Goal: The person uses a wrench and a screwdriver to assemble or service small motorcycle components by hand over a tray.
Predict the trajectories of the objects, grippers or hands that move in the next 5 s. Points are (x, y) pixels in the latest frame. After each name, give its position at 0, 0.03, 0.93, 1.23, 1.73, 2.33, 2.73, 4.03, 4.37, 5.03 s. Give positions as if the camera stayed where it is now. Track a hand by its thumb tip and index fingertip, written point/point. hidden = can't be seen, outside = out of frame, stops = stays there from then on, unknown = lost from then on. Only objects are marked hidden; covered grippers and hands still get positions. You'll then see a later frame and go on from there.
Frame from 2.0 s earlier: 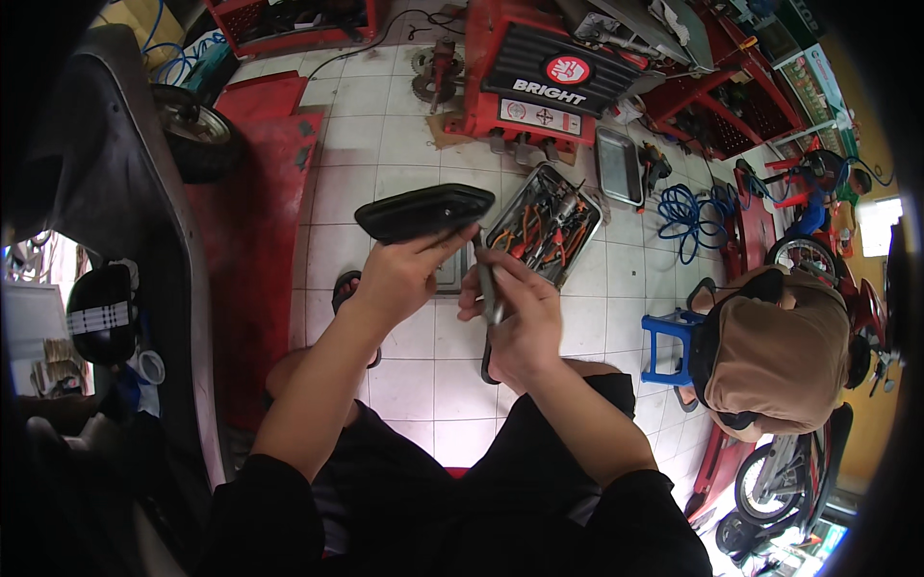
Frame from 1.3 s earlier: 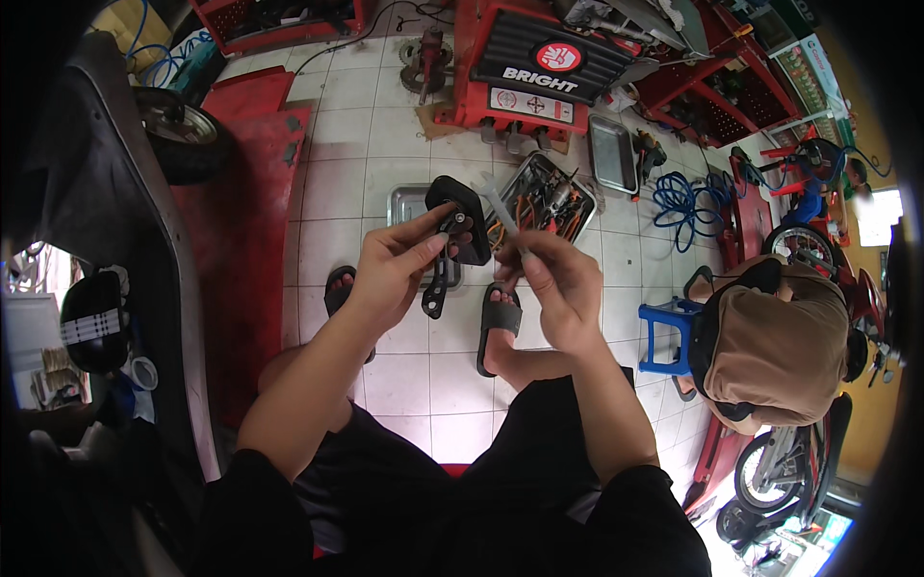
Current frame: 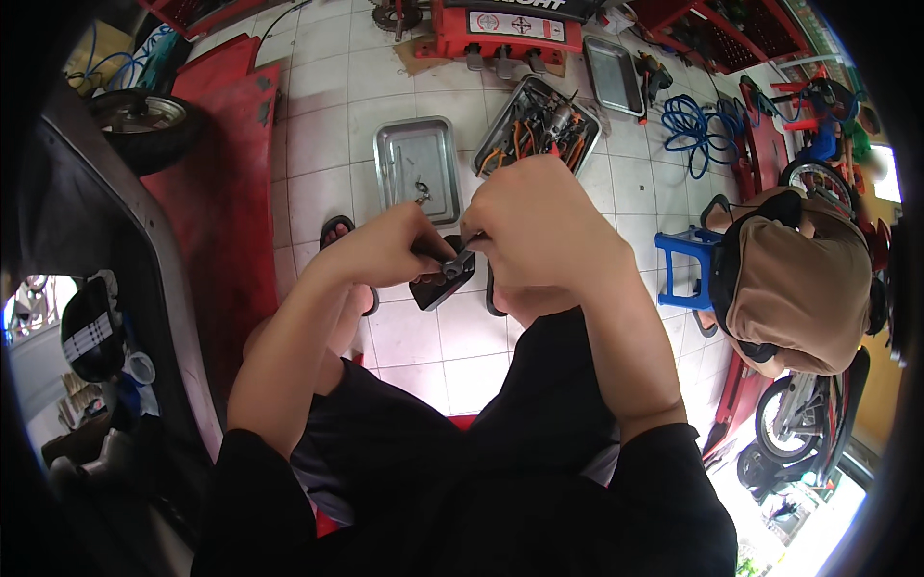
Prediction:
black motorcycle mirror with stem: (440, 277) (443, 276) (413, 127) (385, 111) (404, 130) (431, 140) (457, 176) (385, 114) (370, 115) (364, 105)
silver open-end wrench: (465, 255) (466, 255) (430, 170) (424, 217) (486, 159) (561, 149) (516, 157) (412, 163) stops
left hand: (428, 268)/(454, 257) (427, 266)/(453, 254) (405, 158)/(409, 127) (411, 162)/(411, 119) (409, 193)/(445, 159) (422, 173)/(429, 143) (436, 191)/(454, 157) (387, 149)/(388, 116) (396, 157)/(395, 107) (379, 158)/(399, 95)
right hand: (500, 241)/(491, 232) (499, 237)/(491, 227) (421, 189)/(434, 186) (427, 186)/(428, 187) (493, 168)/(459, 142) (525, 142)/(532, 130) (577, 97)/(524, 152) (430, 191)/(430, 188) (416, 194)/(421, 200) (422, 182)/(406, 211)

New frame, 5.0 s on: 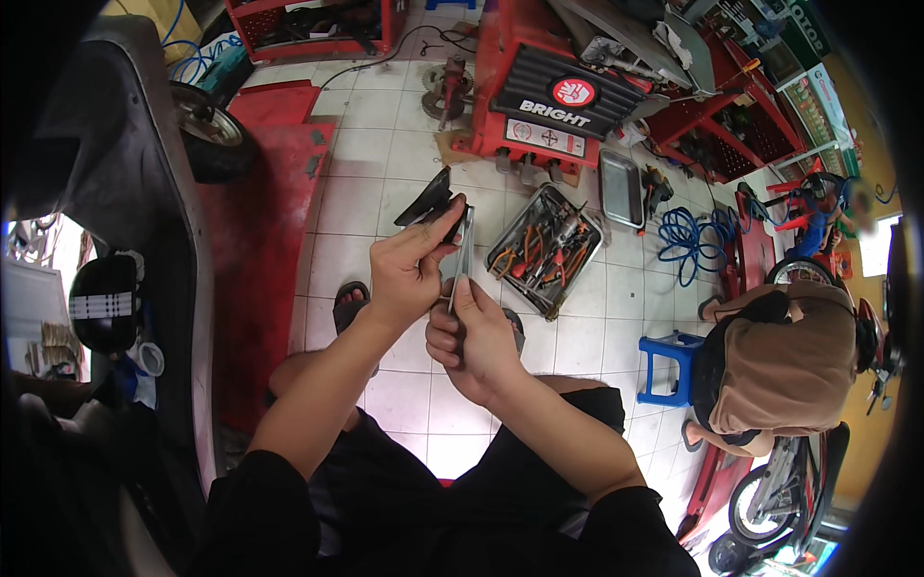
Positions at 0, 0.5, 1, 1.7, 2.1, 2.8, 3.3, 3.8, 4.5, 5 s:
black motorcycle mirror with stem: (429, 202) (434, 201) (456, 236) (449, 271) (456, 277) (412, 232) (403, 207) (455, 257) (470, 270) (453, 239)
silver open-end wrench: (462, 257) (452, 265) (493, 256) (493, 272) (493, 274) (445, 258) (491, 252) (492, 270) (500, 276) (483, 262)
left hand: (429, 246)/(460, 203) (443, 245)/(446, 201) (435, 252)/(444, 244) (436, 266)/(445, 264) (446, 278)/(461, 282) (429, 237)/(441, 276) (394, 203)/(404, 244) (435, 249)/(411, 290) (444, 256)/(420, 296) (437, 240)/(426, 286)
right hand: (462, 274)/(445, 295) (467, 277)/(453, 302) (518, 267)/(522, 264) (520, 280)/(519, 277) (510, 276)/(520, 276) (453, 273)/(444, 287) (495, 262)/(498, 265) (507, 278)/(512, 273) (518, 281)/(514, 271) (488, 275)/(487, 279)

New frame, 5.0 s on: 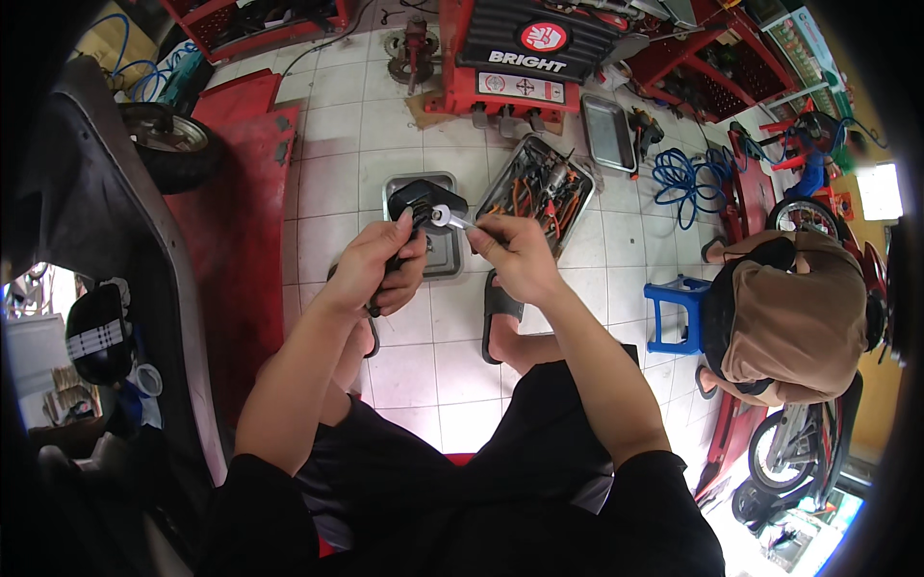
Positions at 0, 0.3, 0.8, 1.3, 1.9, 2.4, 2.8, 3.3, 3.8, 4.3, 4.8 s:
black motorcycle mirror with stem: (423, 203) (394, 180) (392, 173) (429, 163) (379, 163) (390, 150) (383, 151) (381, 151) (385, 149) (413, 278) (368, 223)
silver open-end wrench: (463, 224) (441, 205) (368, 259) (525, 214) (555, 171) (506, 191) (513, 184) (515, 181) (513, 185) (498, 247) (474, 228)
left hand: (405, 207)/(401, 258) (381, 189)/(394, 237) (418, 208)/(432, 207) (377, 184)/(415, 195) (338, 169)/(345, 162) (357, 169)/(362, 160) (343, 169)/(351, 158) (328, 163)/(349, 154) (314, 157)/(335, 148) (414, 234)/(414, 221) (359, 187)/(358, 191)
right hand: (470, 236)/(471, 241) (459, 218)/(475, 221) (415, 264)/(418, 232) (460, 213)/(434, 222) (492, 189)/(472, 179) (449, 217)/(433, 203) (463, 213)/(441, 197) (469, 205)/(454, 188) (473, 203)/(459, 182) (479, 235)/(464, 213) (469, 252)/(474, 253)

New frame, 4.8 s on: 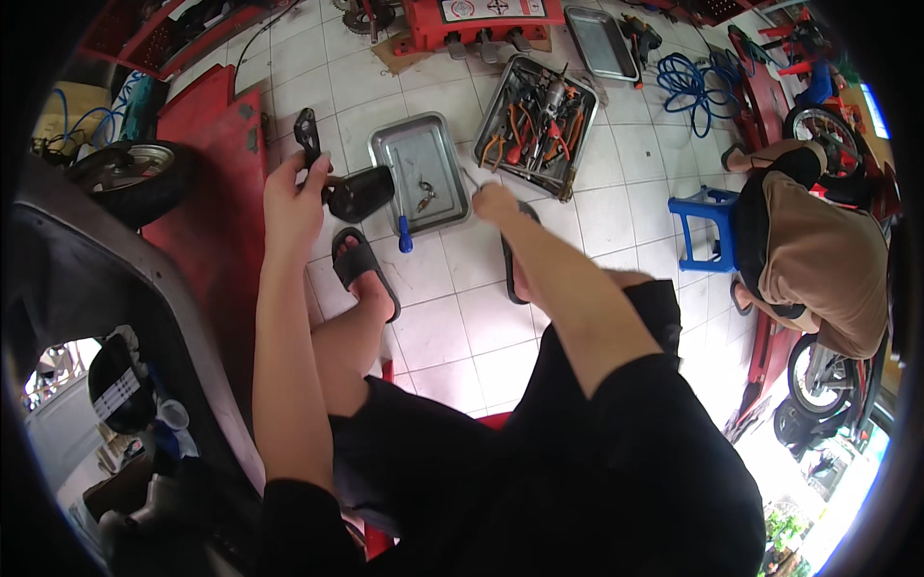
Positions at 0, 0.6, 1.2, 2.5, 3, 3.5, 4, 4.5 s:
black motorcycle mirror with stem: (354, 190) (337, 214) (351, 233) (423, 244) (392, 185) (383, 272) (372, 291) (385, 271)
silver open-end wrench: (471, 176) (406, 137) (412, 143) stops
metal ball-head mounting bolt: (424, 202) (424, 202) (445, 192) (411, 168) (443, 141) (422, 169) (426, 173) (405, 165)
left hand: (333, 154)/(335, 158) (329, 180)/(327, 180) (340, 197)/(343, 189) (409, 194)/(415, 158) (387, 192)/(401, 156) (419, 190)/(421, 159) (410, 190)/(415, 172) (407, 184)/(408, 158)
right hand: (479, 193)/(486, 191) (442, 207)/(450, 184) (439, 199)/(450, 205) (444, 183)/(444, 158) (477, 149)/(475, 127) (450, 179)/(442, 161) (450, 157)/(442, 162) (445, 169)/(439, 157)

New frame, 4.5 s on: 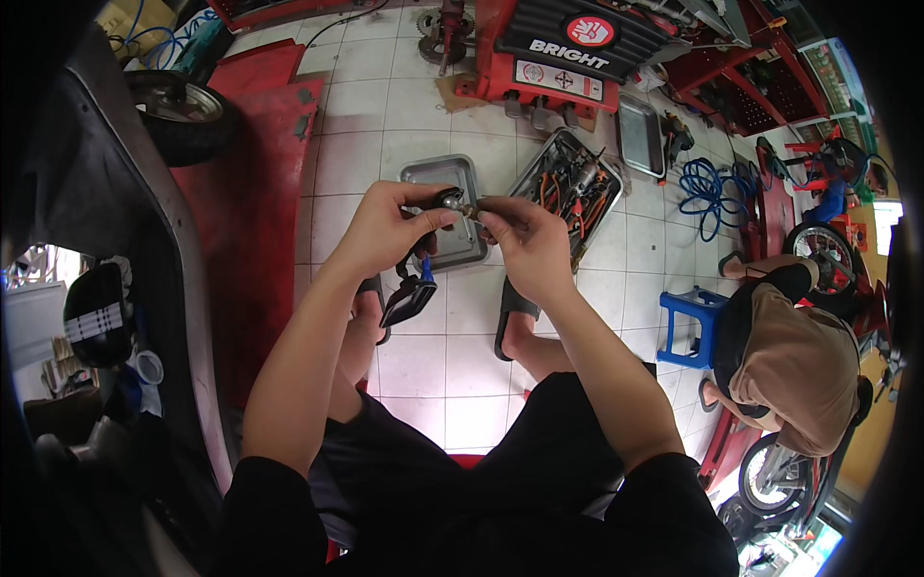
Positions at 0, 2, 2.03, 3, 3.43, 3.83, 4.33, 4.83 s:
black motorcycle mirror with stem: (407, 296) (411, 323) (411, 326) (399, 298) (388, 303) (381, 276) (361, 259) (379, 227)
metal ball-head mounting bolt: (463, 208) (478, 225) (479, 226) (446, 206) (377, 193) (425, 189) (404, 205) (405, 224)
left hand: (451, 223)/(456, 200) (462, 237)/(460, 214) (461, 239)/(460, 218) (422, 212)/(428, 199) (341, 196)/(377, 181) (407, 195)/(412, 190) (385, 211)/(386, 201) (392, 233)/(395, 225)
right hand: (487, 220)/(483, 208) (493, 225)/(477, 224) (493, 225)/(476, 227) (491, 210)/(476, 213) (495, 195)/(481, 201) (483, 252)/(486, 253) (437, 305)/(442, 307) (454, 245)/(457, 243)

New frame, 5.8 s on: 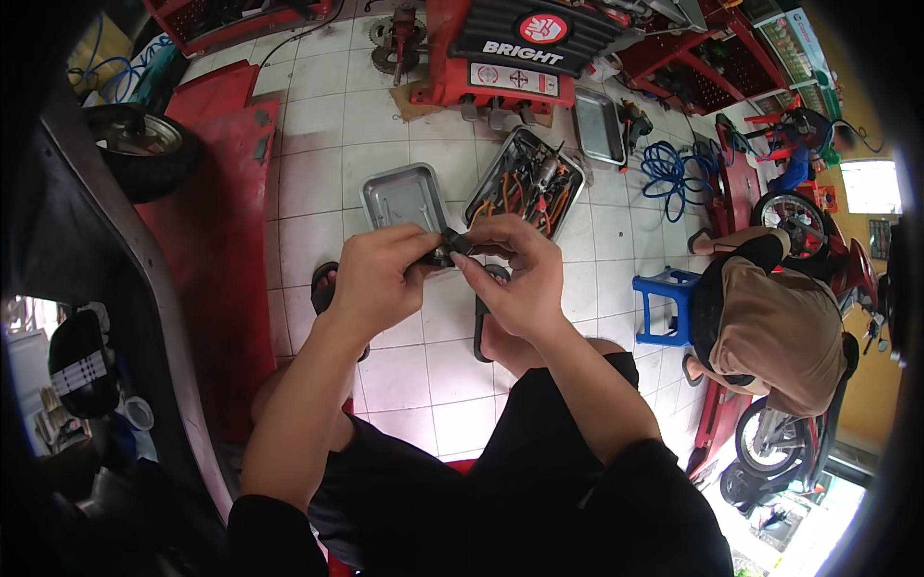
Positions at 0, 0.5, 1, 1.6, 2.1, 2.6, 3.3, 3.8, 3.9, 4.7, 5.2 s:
black motorcycle mirror with stem: (432, 257) (428, 252) (416, 252) (418, 249) (436, 313) (451, 320) (434, 323) (423, 331) (416, 332) (383, 345) (394, 363)
metal ball-head mounting bolt: hidden hidden hidden (429, 280) (436, 272) (436, 259) (433, 250) (443, 236) (446, 239) (438, 269) (461, 298)
small black clamp cap: (456, 242) (454, 240) (441, 239) (440, 239) (447, 238) (458, 222) (483, 242) (504, 261) (508, 261) (503, 235) (473, 253)
left hand: (426, 265)/(439, 240) (435, 265)/(444, 245) (422, 263)/(422, 246) (434, 263)/(430, 225) (440, 260)/(439, 233) (438, 245)/(435, 230) (429, 239)/(429, 228) (418, 224)/(418, 214) (417, 228)/(422, 214) (433, 251)/(431, 251) (455, 270)/(461, 267)
right hand: (460, 263)/(469, 239) (464, 252)/(468, 229) (453, 253)/(453, 228) (460, 236)/(451, 230) (465, 233)/(459, 230) (475, 218)/(465, 212) (419, 274)/(435, 270) (455, 259)/(452, 243) (458, 264)/(456, 242) (514, 226)/(482, 186) (461, 274)/(477, 208)

